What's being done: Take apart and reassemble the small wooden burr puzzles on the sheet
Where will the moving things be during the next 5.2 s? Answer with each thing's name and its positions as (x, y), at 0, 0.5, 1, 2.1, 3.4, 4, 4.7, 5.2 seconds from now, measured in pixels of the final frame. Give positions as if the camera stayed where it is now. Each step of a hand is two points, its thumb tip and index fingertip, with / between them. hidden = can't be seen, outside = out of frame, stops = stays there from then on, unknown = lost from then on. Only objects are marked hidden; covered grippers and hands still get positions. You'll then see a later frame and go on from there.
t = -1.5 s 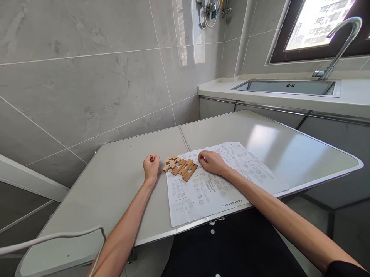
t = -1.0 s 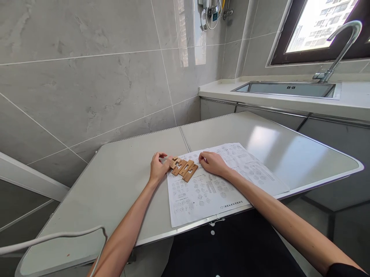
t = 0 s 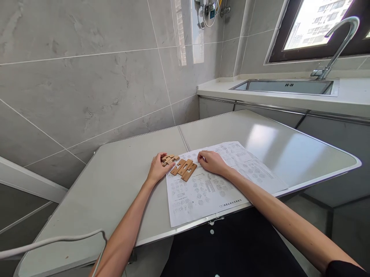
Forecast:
small light wooden burr puzzle: (169, 160) (167, 159) (172, 157) (189, 163) (193, 156) (196, 155) (193, 157) (193, 159)
left hand: (175, 164)/(167, 155) (174, 162)/(165, 154) (177, 161)/(169, 151) (194, 169)/(187, 155) (188, 161)/(186, 155) (187, 161)/(186, 154) (194, 166)/(189, 152) (199, 172)/(197, 157)
right hand: (202, 159)/(200, 163) (203, 159)/(200, 163) (202, 157)/(199, 160) (194, 163)/(190, 167) (198, 151)/(192, 157) (200, 147)/(194, 153) (200, 147)/(196, 152) (196, 156)/(192, 156)

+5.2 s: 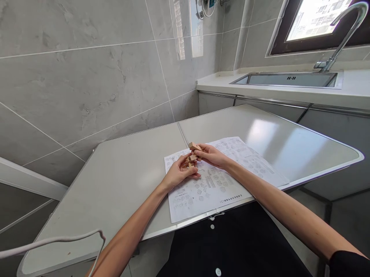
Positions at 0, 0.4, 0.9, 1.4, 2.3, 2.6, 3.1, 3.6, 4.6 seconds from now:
left hand: (198, 168)/(196, 153) (198, 166)/(196, 154) (194, 160)/(191, 159) (186, 155)/(184, 154) (194, 162)/(189, 154) (193, 162)/(189, 154) (194, 163)/(189, 156) (191, 159)/(190, 154) (182, 153)/(183, 151)
right hand: (195, 152)/(191, 152) (194, 154)/(190, 152) (194, 151)/(191, 155) (193, 153)/(199, 155) (192, 158)/(197, 153) (192, 158)/(198, 154) (192, 158)/(198, 155) (193, 157)/(200, 154) (196, 150)/(195, 154)

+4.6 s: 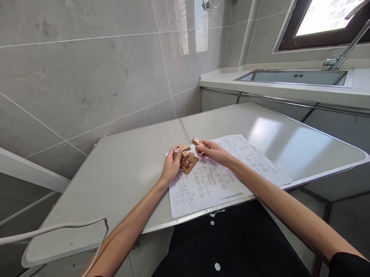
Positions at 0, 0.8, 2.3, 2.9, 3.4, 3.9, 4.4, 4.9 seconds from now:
small light wooden burr puzzle: (190, 148) (184, 148) (188, 153) (190, 155) (207, 135) (227, 133) (232, 134) (230, 136)
left hand: (183, 149)/(184, 147) (179, 147)/(179, 144) (196, 161)/(189, 147) (197, 162)/(191, 145) (194, 163)/(186, 148) (194, 167)/(186, 151) stops
right hand: (198, 146)/(197, 150) (193, 152)/(194, 150) (196, 148)/(192, 149) (195, 151)/(199, 160) (206, 137)/(209, 141) (222, 130)/(226, 137) (224, 131)/(226, 137) (201, 147)/(203, 148)

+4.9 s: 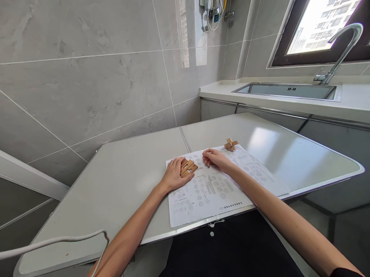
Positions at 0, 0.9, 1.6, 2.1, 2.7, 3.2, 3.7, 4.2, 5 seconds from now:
flat slotted wooden puzzle piece: (187, 166) (184, 164) (183, 164) (183, 165) (183, 165) (183, 165) (184, 163) (185, 165) (178, 155)
left hand: (193, 175)/(188, 160) (188, 173)/(185, 158) (186, 171)/(183, 157) (187, 172)/(183, 157) (173, 160)/(173, 164) (172, 159)/(174, 162) (179, 161)/(176, 166) (182, 163)/(176, 167) (175, 155)/(172, 164)
right hand: (201, 155)/(204, 156) (199, 158)/(200, 156) (198, 159)/(198, 156) (199, 160)/(198, 158) (194, 163)/(191, 163) (187, 171)/(186, 166) (187, 175)/(192, 171) (186, 178)/(192, 172) (185, 179)/(192, 173)

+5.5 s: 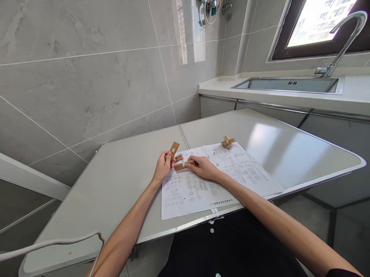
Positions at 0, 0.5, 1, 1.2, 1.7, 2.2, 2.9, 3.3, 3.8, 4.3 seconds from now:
flat notched wooden puzzle piece: (184, 165) (187, 155) (188, 153) (189, 153) (186, 158) (186, 157) (187, 157) (185, 156) (185, 156) (176, 154)
flat slotted wooden puzzle piece: (173, 152) (178, 151) (178, 151) (178, 151) (179, 153) (180, 152) (182, 152) (187, 154) (188, 154) (173, 150)
left hand: (172, 151)/(173, 156) (178, 155)/(179, 152) (181, 159)/(179, 151) (181, 159)/(179, 151) (179, 160)/(180, 153) (180, 159)/(181, 151) (180, 159)/(183, 148) (184, 161)/(189, 151) (184, 160)/(189, 151) (172, 155)/(173, 146)
right hand: (185, 164)/(191, 168) (191, 153)/(191, 159) (191, 151)/(191, 156) (191, 151)/(191, 157) (188, 157)/(185, 163) (188, 156)/(185, 162) stops

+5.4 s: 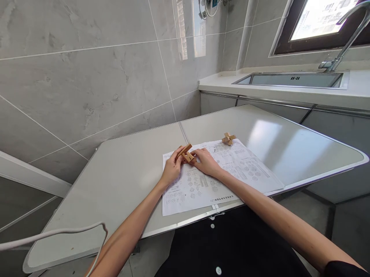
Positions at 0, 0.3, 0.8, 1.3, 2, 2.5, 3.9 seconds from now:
flat slotted wooden puzzle piece: (192, 161) (190, 160) (194, 142) (192, 144) (191, 146) (188, 149) (184, 154)
left hand: (182, 156)/(185, 147) (179, 155)/(182, 146) (182, 154)/(184, 147) (185, 157)/(187, 150) (183, 159)/(185, 151) (182, 160)/(184, 152) (194, 169)/(188, 148)
right hand: (190, 161)/(190, 159) (190, 162)/(191, 159) (198, 142)/(197, 147) (196, 145)/(191, 143) (195, 147)/(193, 150) (193, 148)/(189, 151) (190, 156)/(186, 155)

